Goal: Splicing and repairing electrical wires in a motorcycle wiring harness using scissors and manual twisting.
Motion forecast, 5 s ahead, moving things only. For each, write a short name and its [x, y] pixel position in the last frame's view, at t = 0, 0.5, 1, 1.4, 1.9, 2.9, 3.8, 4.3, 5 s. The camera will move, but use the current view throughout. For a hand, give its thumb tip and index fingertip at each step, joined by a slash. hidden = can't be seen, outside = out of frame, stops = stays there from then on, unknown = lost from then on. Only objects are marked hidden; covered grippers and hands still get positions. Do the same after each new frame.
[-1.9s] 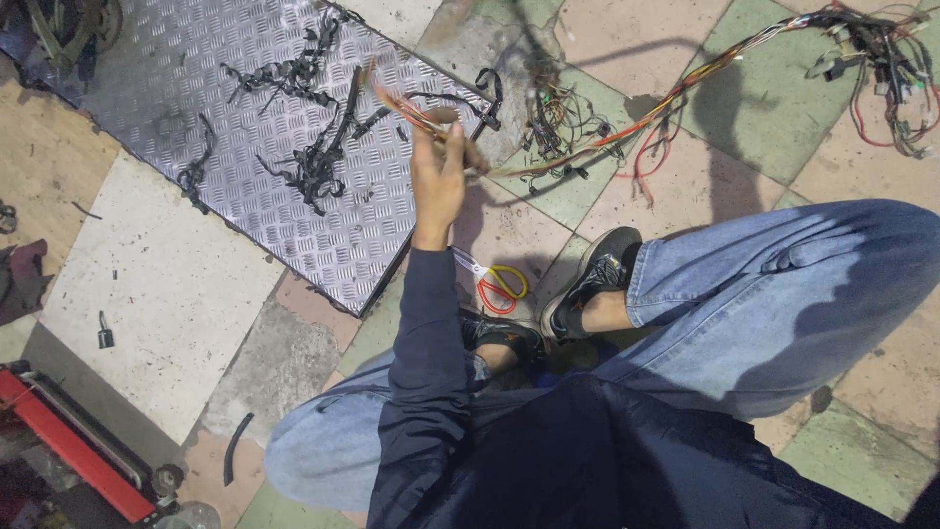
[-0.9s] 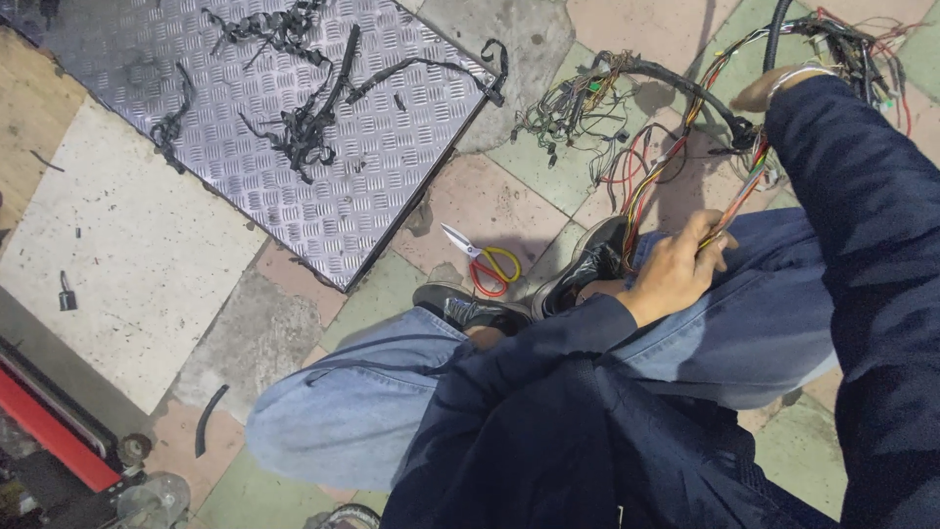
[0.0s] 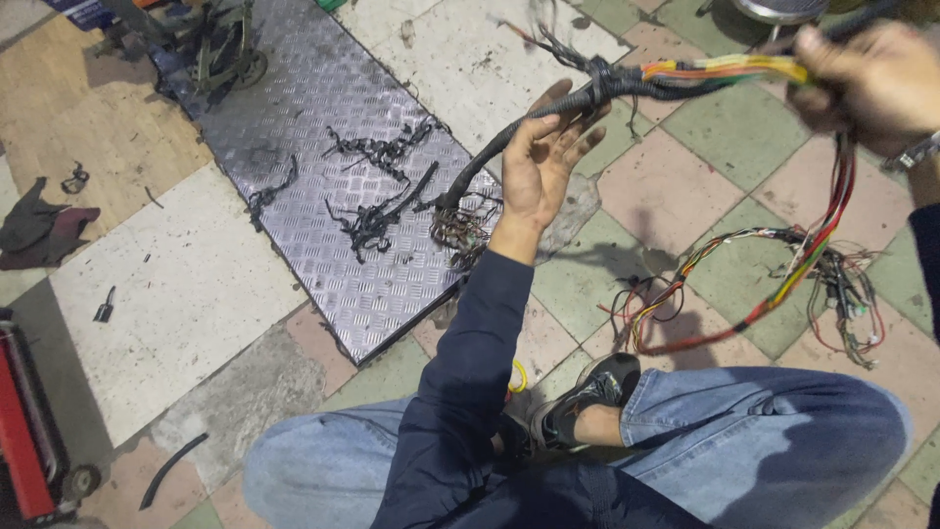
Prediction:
motorcycle wiring harness: [734, 71] [611, 232] [640, 266] [645, 281] [609, 278] [598, 258] [589, 275] [637, 234] [580, 261]
left hand: [553, 118]/[571, 83] [565, 233]/[562, 225] [582, 268]/[560, 279] [524, 233]/[533, 231] [579, 274]/[571, 272] [590, 276]/[578, 243] [560, 272]/[574, 242] [602, 286]/[600, 267] [578, 261]/[569, 253]
right hand: [793, 36]/[764, 67] [601, 244]/[599, 212] [571, 286]/[575, 277] [591, 310]/[598, 310] [597, 281]/[594, 265] [603, 259]/[595, 241] [585, 280]/[577, 266] [633, 236]/[628, 227] [582, 276]/[582, 252]

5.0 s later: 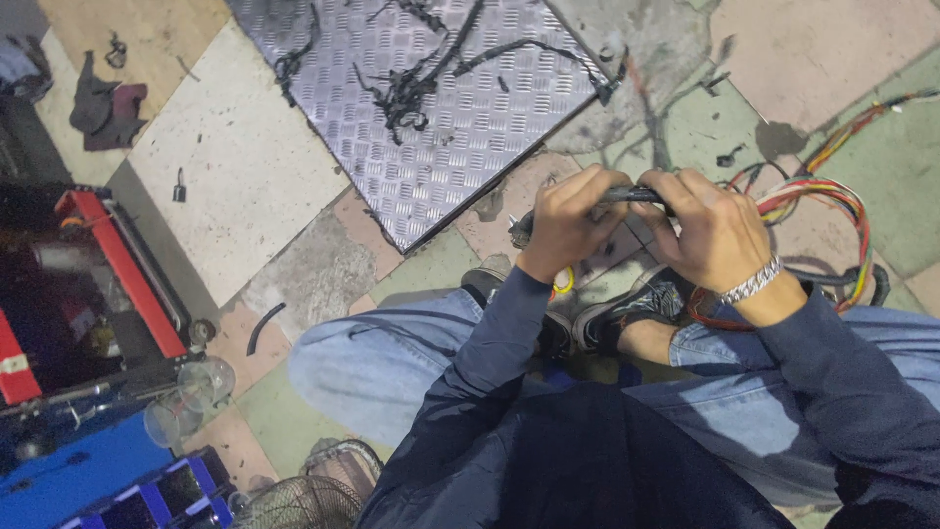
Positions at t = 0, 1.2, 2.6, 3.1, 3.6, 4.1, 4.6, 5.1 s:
motorcycle wiring harness: [639, 195] [377, 113] [369, 180] [400, 126] [381, 168] [380, 185] [398, 168] [388, 171]
strip of black tape: hidden [404, 209] hidden [397, 181] [375, 169] [355, 158] [410, 192] [381, 164]
left hand: [631, 202]/[625, 185] [496, 292]/[505, 294] [341, 163]/[323, 146] [429, 281]/[445, 273] [387, 185]/[372, 166] [377, 188]/[357, 157] [451, 247]/[459, 223] [371, 191]/[358, 166]
right hand: [639, 214]/[646, 179] [370, 118]/[366, 101] [399, 172]/[369, 171] [390, 137]/[389, 130] [388, 175]/[376, 156] [379, 191]/[370, 179] [407, 158]/[405, 154] [392, 175]/[390, 160]

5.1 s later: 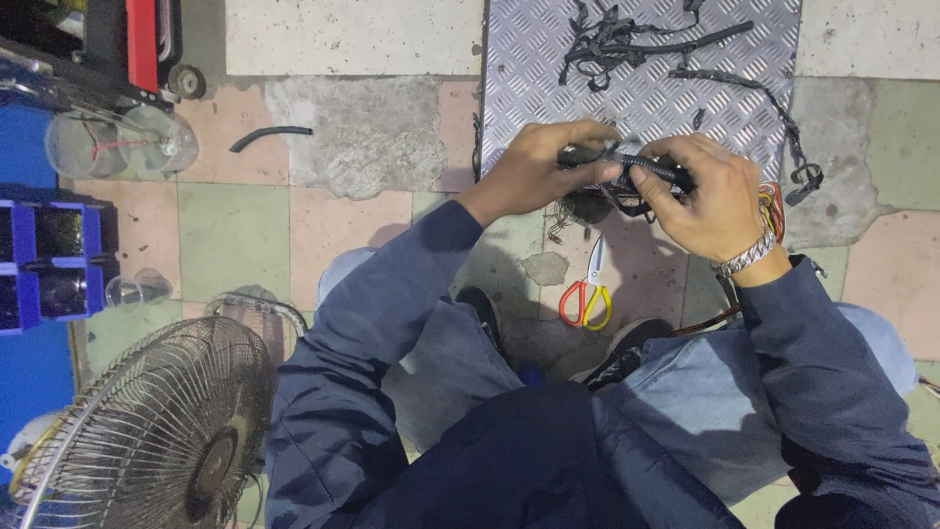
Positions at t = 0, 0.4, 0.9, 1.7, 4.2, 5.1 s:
motorcycle wiring harness: [643, 166] [643, 149] [647, 148] [629, 181] [674, 206] [660, 192]
strip of black tape: [642, 152] [650, 112] [638, 132] [622, 159] [617, 71] [568, 84]
left hand: [614, 171]/[618, 134] [602, 171]/[599, 141] [568, 253]/[584, 224] [607, 159]/[634, 138] [633, 107]/[670, 58] [644, 195]/[653, 176]
right hand: [640, 171]/[646, 152] [649, 158]/[656, 145] [655, 156]/[661, 143] [623, 187]/[625, 169] [662, 218]/[665, 193] [657, 199]/[666, 186]

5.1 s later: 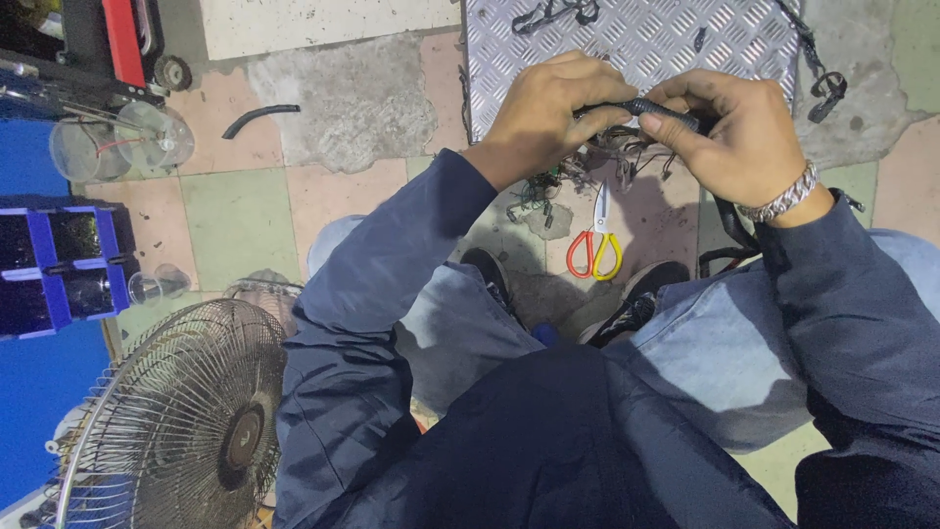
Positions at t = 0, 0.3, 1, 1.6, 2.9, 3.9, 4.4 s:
motorcycle wiring harness: [646, 110] [647, 109] [645, 104] [621, 111] [695, 17] [618, 118] [608, 140]
left hand: [628, 116]/[637, 93] [619, 100]/[621, 94] [636, 128]/[642, 73] [618, 79]/[637, 31] [634, 226]/[646, 221] [600, 121]/[630, 76] [591, 156]/[615, 119]
right hand: [643, 119]/[652, 103] [638, 128]/[645, 94] [645, 111]/[644, 91] [618, 128]/[632, 101] [704, 51]/[697, 50] [615, 132]/[626, 106] [603, 154]/[609, 131]

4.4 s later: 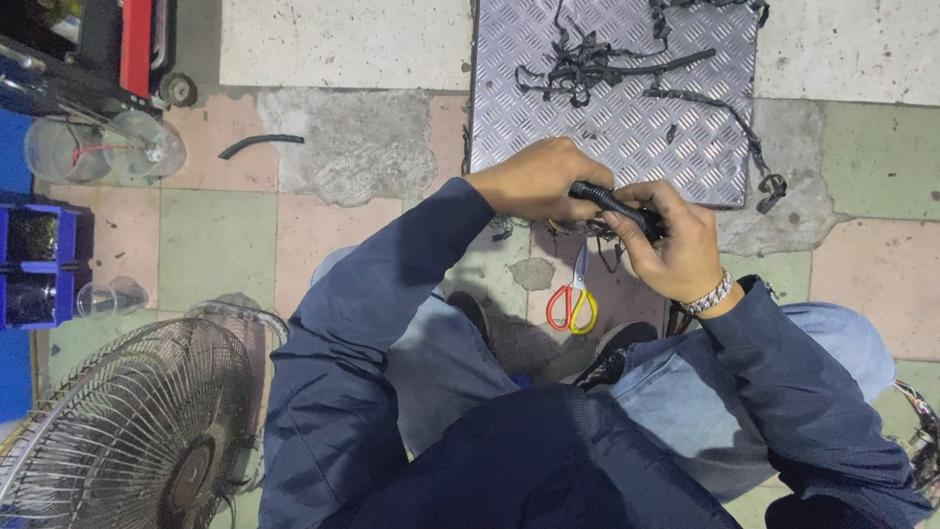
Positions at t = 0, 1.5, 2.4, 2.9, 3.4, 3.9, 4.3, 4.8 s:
motorcycle wiring harness: [614, 203] [606, 181] [597, 224] [627, 189] [625, 198] [609, 203] [641, 191] [628, 190]
strip of black tape: hidden [630, 162] [595, 155] [643, 150] [625, 141] [607, 132] [592, 125] hidden
left hand: [597, 215]/[619, 186] [651, 166]/[646, 139] [589, 192]/[583, 194] [602, 203]/[615, 193] [615, 217]/[619, 180] [594, 187]/[626, 155] [619, 207]/[634, 183] [625, 228]/[619, 185]
right hand: [610, 214]/[617, 195] [610, 198]/[619, 193] [588, 235]/[600, 212] [624, 196]/[631, 185] [628, 205]/[630, 188] [612, 209]/[612, 201] [634, 191]/[633, 192] [639, 196]/[640, 190]

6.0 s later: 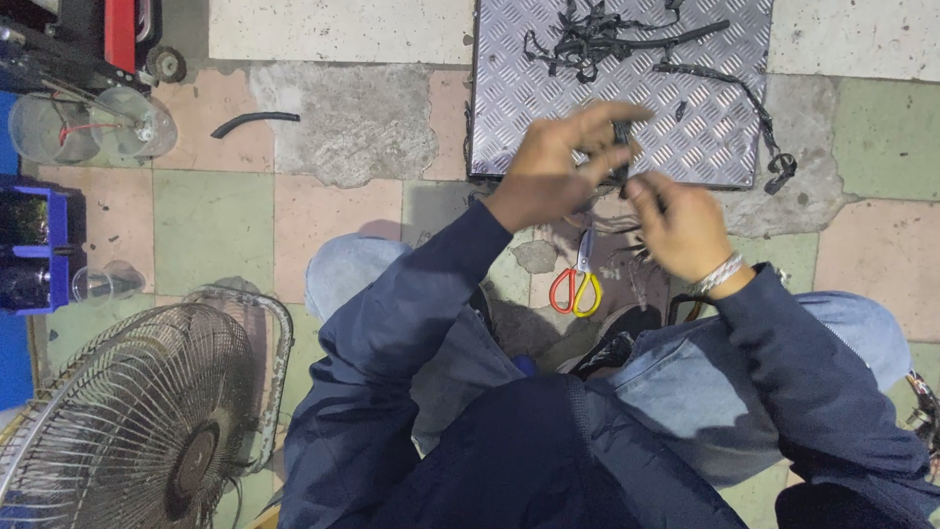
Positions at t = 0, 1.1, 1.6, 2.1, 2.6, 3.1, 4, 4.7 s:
motorcycle wiring harness: [629, 188] [623, 193] [639, 199] [645, 176] [641, 162] [653, 153] [601, 184] [608, 229]
strip of black tape: [620, 141] hidden [624, 161] [624, 127] [585, 174] [633, 173] [618, 167] [629, 137]
left hand: [625, 159]/[642, 133] [606, 180]/[622, 152] [628, 189]/[645, 139] [631, 175]/[602, 83] [599, 182]/[576, 162] [609, 191]/[615, 178] [619, 165]/[609, 160] [586, 250]/[580, 245]
right hand: [635, 186]/[635, 188] [627, 203]/[628, 208] [627, 207]/[624, 202] [652, 174]/[639, 178] [644, 177]/[641, 163] [663, 157]/[664, 146] [620, 190]/[620, 190] [612, 236]/[620, 166]

